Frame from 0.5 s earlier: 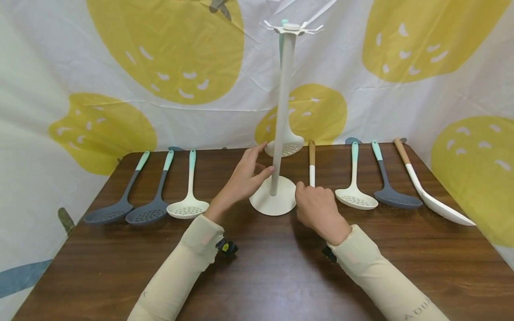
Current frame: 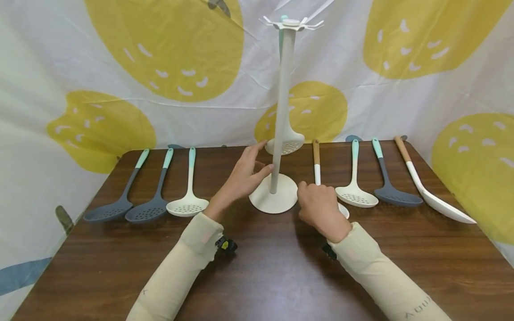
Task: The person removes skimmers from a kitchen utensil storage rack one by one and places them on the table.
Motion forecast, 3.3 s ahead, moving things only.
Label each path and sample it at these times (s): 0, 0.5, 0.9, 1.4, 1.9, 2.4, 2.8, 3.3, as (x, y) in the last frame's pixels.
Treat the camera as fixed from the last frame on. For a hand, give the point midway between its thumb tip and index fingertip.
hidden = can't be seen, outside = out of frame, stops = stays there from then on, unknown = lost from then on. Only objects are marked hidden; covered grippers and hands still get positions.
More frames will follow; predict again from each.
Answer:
white skimmer with mint handle: (284, 95) (284, 95) (284, 95) (283, 94) (281, 93) (271, 89) (261, 118) (240, 158)
left hand: (265, 154) (264, 153) (264, 150) (263, 150) (262, 152) (256, 149) (245, 161) (230, 189)
right hand: (300, 199) (300, 199) (302, 197) (299, 196) (298, 174) (303, 161) (311, 153) (311, 153)

